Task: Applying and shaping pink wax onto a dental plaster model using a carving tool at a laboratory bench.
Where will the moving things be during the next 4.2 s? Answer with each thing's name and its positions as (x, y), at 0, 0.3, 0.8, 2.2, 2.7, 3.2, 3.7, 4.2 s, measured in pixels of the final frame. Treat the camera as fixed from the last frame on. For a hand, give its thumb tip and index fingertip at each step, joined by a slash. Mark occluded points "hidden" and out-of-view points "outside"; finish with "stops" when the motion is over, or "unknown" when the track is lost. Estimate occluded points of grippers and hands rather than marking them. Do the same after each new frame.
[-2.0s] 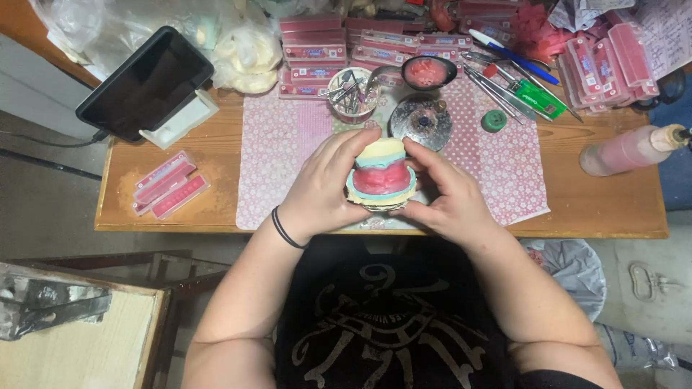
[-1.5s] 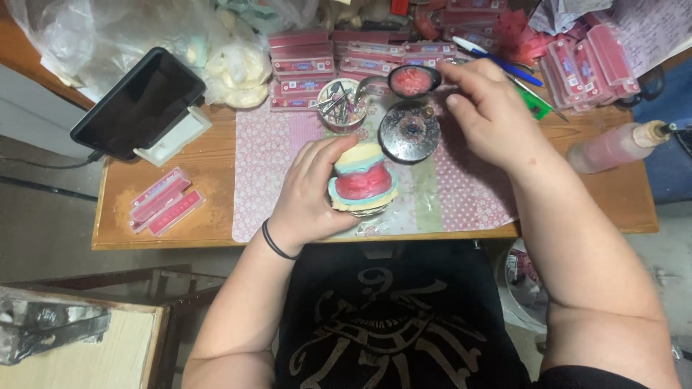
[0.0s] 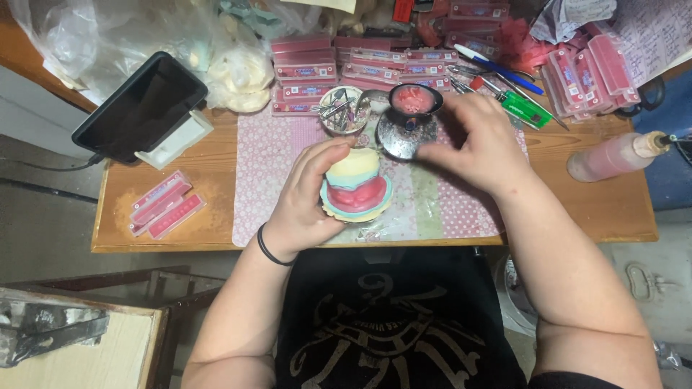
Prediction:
dental plaster model with pink wax: (356, 186) (341, 203) (335, 200) (364, 183) (359, 179) (361, 181) (354, 178) (353, 177)
metal wax carving tool: hidden hidden hidden hidden hidden (553, 87) (497, 138) (489, 150)
left hand: (357, 207)/(348, 146) (361, 232)/(332, 160) (352, 244)/(317, 156) (366, 204)/(357, 146) (367, 203)/(349, 142) (375, 207)/(349, 147) (362, 202)/(342, 141) (360, 201)/(338, 140)
right hand: (419, 153)/(440, 100) (412, 166)/(436, 119) (416, 166)/(434, 116) (479, 117)/(483, 112) (495, 117)/(495, 115) (524, 120)/(516, 102) (464, 206)/(467, 145) (477, 168)/(478, 148)

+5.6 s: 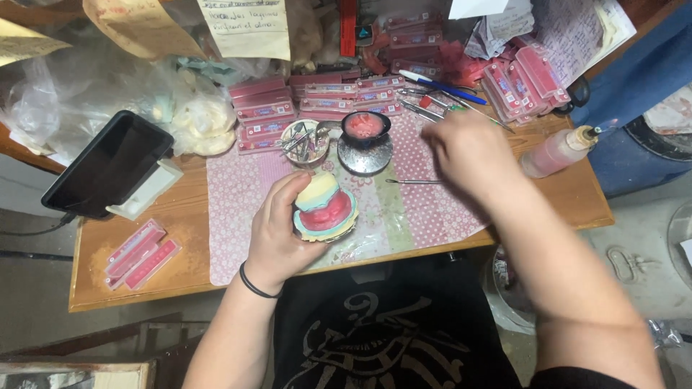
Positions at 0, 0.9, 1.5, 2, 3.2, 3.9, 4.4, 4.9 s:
dental plaster model with pink wax: (323, 207) (350, 238) (341, 223) (312, 214) stops
metal wax carving tool: (424, 182) (424, 182) (424, 182) (424, 182) (424, 182) (424, 182) (422, 193) (451, 211)
left hand: (337, 230)/(309, 176) (355, 265)/(344, 208) (360, 252)/(332, 193) (323, 238)/(293, 184) (338, 240)/(299, 185) (328, 234)/(302, 182) (326, 230)/(299, 181) (325, 237)/(300, 182)
right hand: (436, 139)/(427, 137) (392, 87)/(390, 76) (533, 1)/outside (476, 77)/(472, 75) (466, 66)/(464, 59) (392, 102)/(388, 91) (446, 201)/(437, 198) (435, 214)/(428, 198)

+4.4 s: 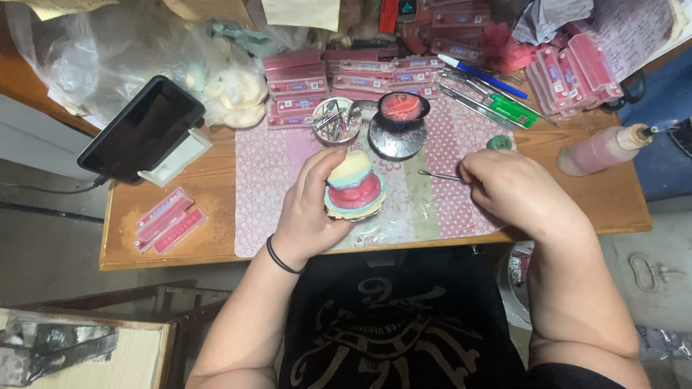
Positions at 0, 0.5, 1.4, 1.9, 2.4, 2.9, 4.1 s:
dental plaster model with pink wax: (353, 187) (352, 190) (352, 189) (352, 188) (349, 187) (349, 185) (299, 160)
metal wax carving tool: (457, 178) (488, 198) (452, 134) stops
left hand: (361, 207)/(341, 155) (359, 214)/(341, 157) (358, 215)/(341, 149) (360, 213)/(341, 151) (356, 210)/(336, 147) (361, 209)/(334, 148) (334, 186)/(265, 127)
right hand: (482, 188)/(473, 184) (474, 200)/(468, 182) (459, 129)/(445, 123) stops

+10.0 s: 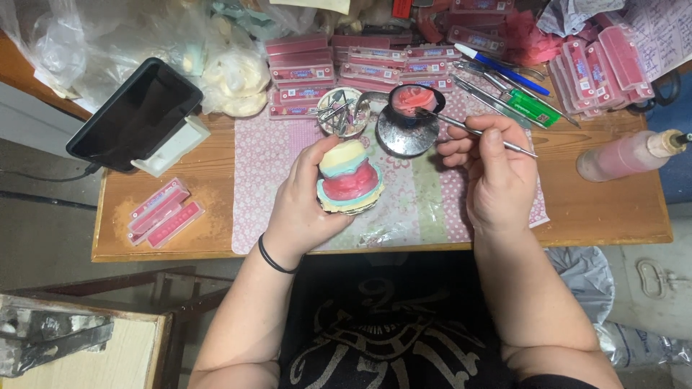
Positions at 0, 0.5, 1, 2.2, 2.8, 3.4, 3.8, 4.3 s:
metal wax carving tool: (478, 133) (478, 133) (479, 135) (479, 137) (428, 202) (439, 200) (485, 128) (479, 133)
right hand: (494, 127)/(473, 121) (492, 128)/(474, 123) (491, 129)/(473, 126) (501, 136)/(478, 128) (442, 206)/(424, 201) (451, 205)/(436, 200) (504, 122)/(489, 123) (488, 125)/(475, 125)

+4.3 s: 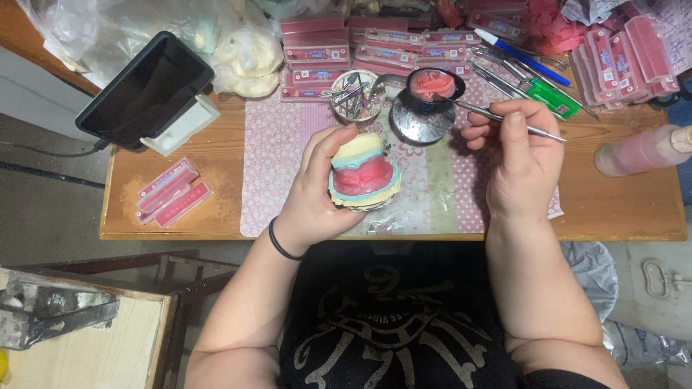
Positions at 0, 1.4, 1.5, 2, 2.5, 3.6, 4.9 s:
metal wax carving tool: (502, 119) (460, 191) (464, 189) (503, 116) (501, 121) (457, 188) (502, 122)
right hand: (513, 111)/(498, 112) (470, 192)/(456, 189) (475, 190)/(459, 187) (522, 108)/(504, 109) (518, 116)/(502, 113) (471, 188)/(457, 186) (507, 111)/(495, 112)

